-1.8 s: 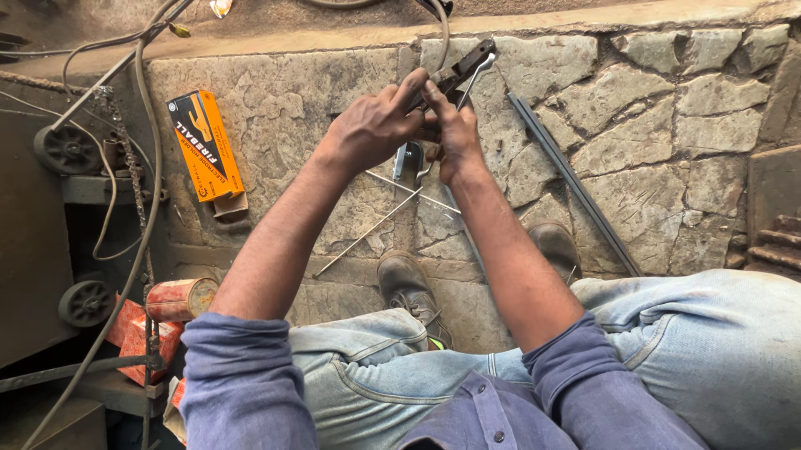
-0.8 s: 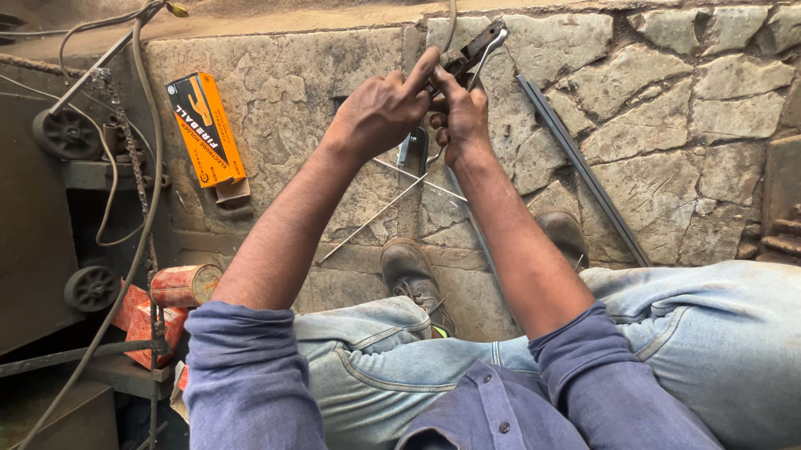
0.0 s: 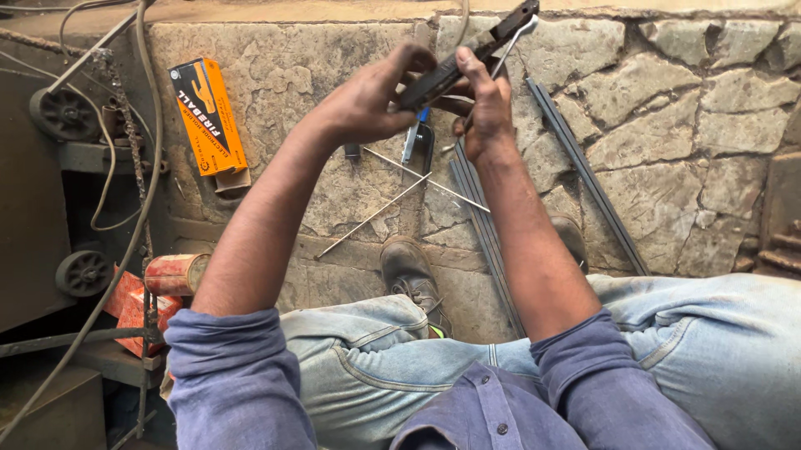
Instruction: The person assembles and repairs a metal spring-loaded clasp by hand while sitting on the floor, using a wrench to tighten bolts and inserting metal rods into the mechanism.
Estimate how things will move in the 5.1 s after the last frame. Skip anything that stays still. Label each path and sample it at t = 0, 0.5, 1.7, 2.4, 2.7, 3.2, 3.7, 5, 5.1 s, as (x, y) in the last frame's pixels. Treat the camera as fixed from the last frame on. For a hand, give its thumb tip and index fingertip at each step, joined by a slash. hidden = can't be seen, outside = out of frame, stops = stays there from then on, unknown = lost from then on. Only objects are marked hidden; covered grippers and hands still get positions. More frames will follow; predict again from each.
metal spring-loaded clamp with attached cable: (461, 63) (450, 18) outside outside outside outside outside hidden hidden
silver ring wrench: (497, 69) (480, 60) (422, 74) (481, 2) outside (476, 22) (425, 27) hidden hidden
left hand: (416, 106)/(431, 59) (442, 60)/(419, 50) outside outside outside outside outside unknown
right hand: (470, 56)/(471, 77) (452, 63)/(462, 39) (411, 75)/(406, 82) (438, 1)/(430, 24) (433, 5)/(432, 23) (454, 14)/(450, 23) (437, 36)/(436, 87) unknown

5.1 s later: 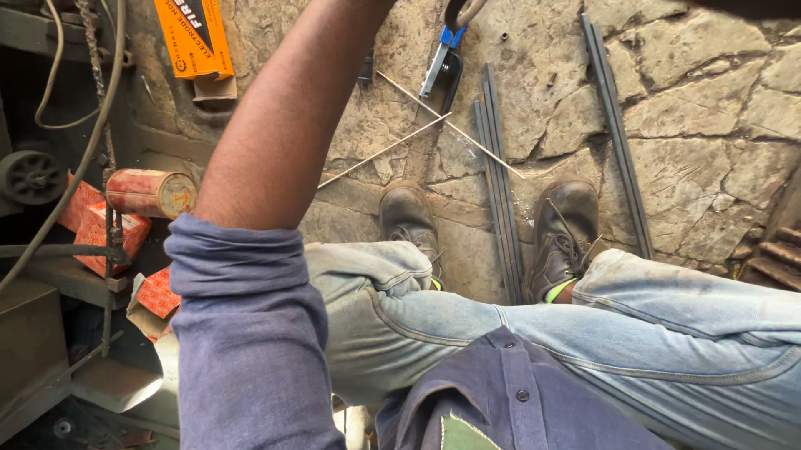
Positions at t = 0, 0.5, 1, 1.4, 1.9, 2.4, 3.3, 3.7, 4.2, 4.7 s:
silver ring wrench: hidden (546, 21) outside outside (456, 2) outside outside outside outside (447, 11)

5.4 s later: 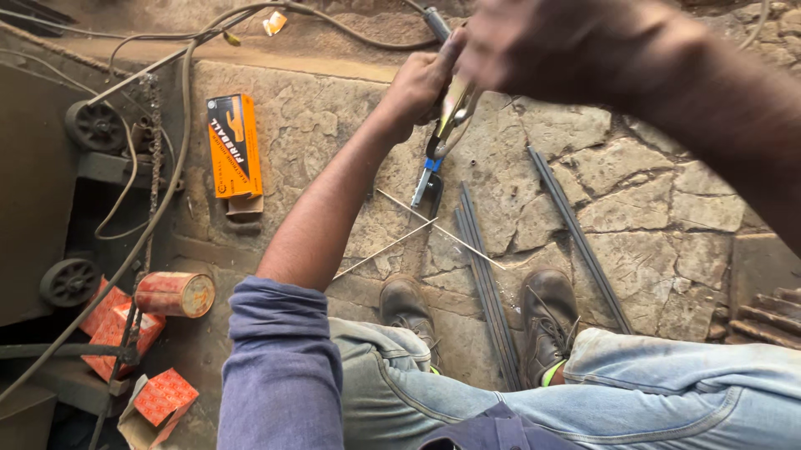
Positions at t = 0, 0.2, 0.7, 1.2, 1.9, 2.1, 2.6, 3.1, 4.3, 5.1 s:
metal spring-loaded clamp with attached cable: (452, 106) (434, 92) (472, 34) (529, 47) (436, 65) (398, 46) (398, 43) (396, 46) (451, 56) (451, 61)
silver ring wrench: (471, 100) (479, 39) (550, 58) (556, 80) (474, 90) (449, 118) (441, 121) (449, 115) (490, 76) (488, 85)
left hand: (456, 42)/(455, 85) (435, 25)/(443, 66) (463, 57)/(454, 21) (481, 82)/(498, 33) (428, 21)/(428, 41) (361, 5)/(386, 24) (357, 4)/(379, 26) (362, 5)/(390, 32) (426, 13)/(440, 36) (426, 30)/(437, 62)
right hand: (488, 37)/(509, 37) (471, 56)/(492, 48) (534, 49)/(506, 62) (529, 77)/(511, 63) (480, 98)/(462, 111) (452, 134)/(437, 143) (446, 141)/(434, 130) (454, 125)/(441, 117) (465, 84)/(454, 104) (454, 112)/(455, 109)

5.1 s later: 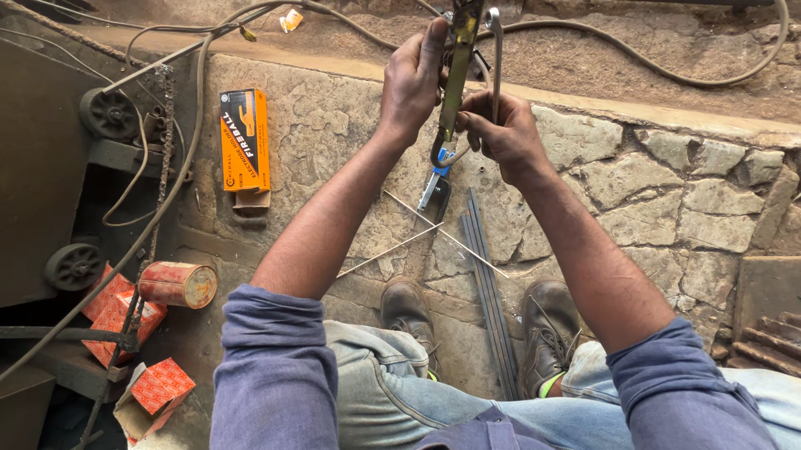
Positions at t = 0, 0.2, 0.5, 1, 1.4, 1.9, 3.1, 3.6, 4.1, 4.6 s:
metal spring-loaded clamp with attached cable: (458, 63) (456, 60) (449, 60) (383, 38) (389, 40) (410, 61) (373, 24) (407, 53) (364, 23) (427, 42)
silver ring wrench: (496, 87) (492, 86) (472, 103) (453, 111) (433, 129) (476, 83) (436, 104) (473, 82) (457, 55) (499, 58)
left hand: (434, 31)/(444, 63) (433, 32)/(443, 62) (422, 29)/(435, 69) (339, 5)/(376, 26) (340, 4)/(373, 24) (392, 7)/(417, 50) outside/(347, 17) outside/(422, 41) outside/(353, 17) outside/(411, 13)
right hand: (461, 115)/(462, 112) (459, 115)/(458, 114) (459, 117)/(462, 115) (463, 127)/(455, 136) (438, 142)/(427, 151) (491, 78)/(498, 72) (449, 133)/(437, 123) (518, 72)/(509, 61) (490, 72)/(495, 72) (491, 101)/(491, 71)

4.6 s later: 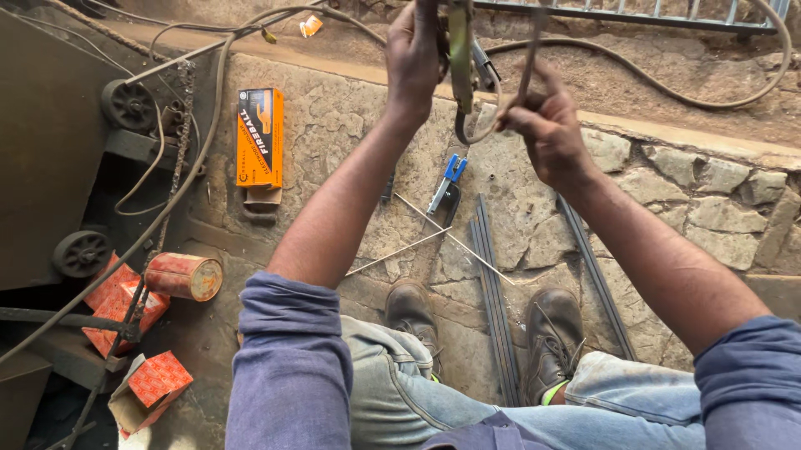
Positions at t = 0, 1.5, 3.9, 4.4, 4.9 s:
metal spring-loaded clamp with attached cable: (459, 53) (493, 47) hidden (477, 121) (452, 108)
silver ring wrench: (526, 72) (505, 86) (530, 154) (522, 135) (510, 154)
left hand: (424, 1)/(446, 26) (469, 23)/(473, 61) unknown
right hand: (515, 112)/(517, 84) (493, 116)/(496, 110) (520, 111)/(521, 136) (512, 154)/(511, 152) (483, 157)/(486, 145)

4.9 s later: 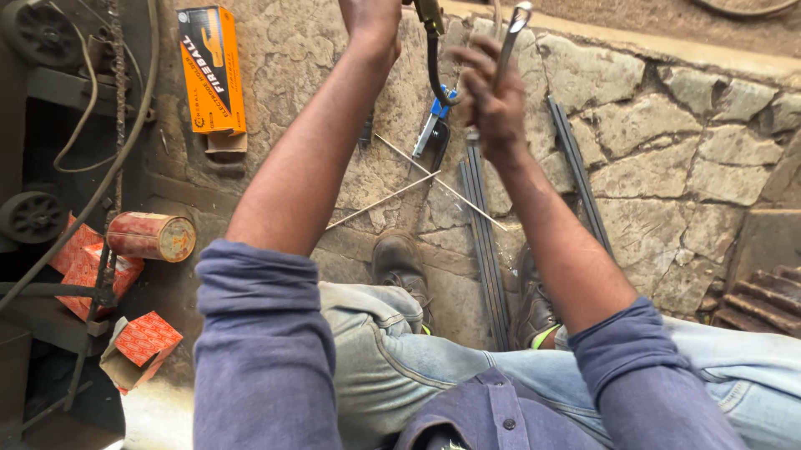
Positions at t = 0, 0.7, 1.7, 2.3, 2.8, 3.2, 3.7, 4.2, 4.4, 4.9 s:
metal spring-loaded clamp with attached cable: (428, 13) (369, 6) outside outside outside outside outside outside outside outside
silver ring wrench: (501, 69) (402, 63) (410, 23) (438, 16) (402, 27) (375, 50) (457, 34) (490, 17) (484, 29) (487, 21)
right hand: (469, 76)/(472, 59) (411, 65)/(417, 77) (409, 40)/(413, 41) (437, 28)/(421, 14) (389, 35)/(395, 65) (366, 52)/(363, 73) (431, 34)/(412, 32) (451, 18)/(442, 4) (446, 28)/(436, 2) (451, 7)/outside

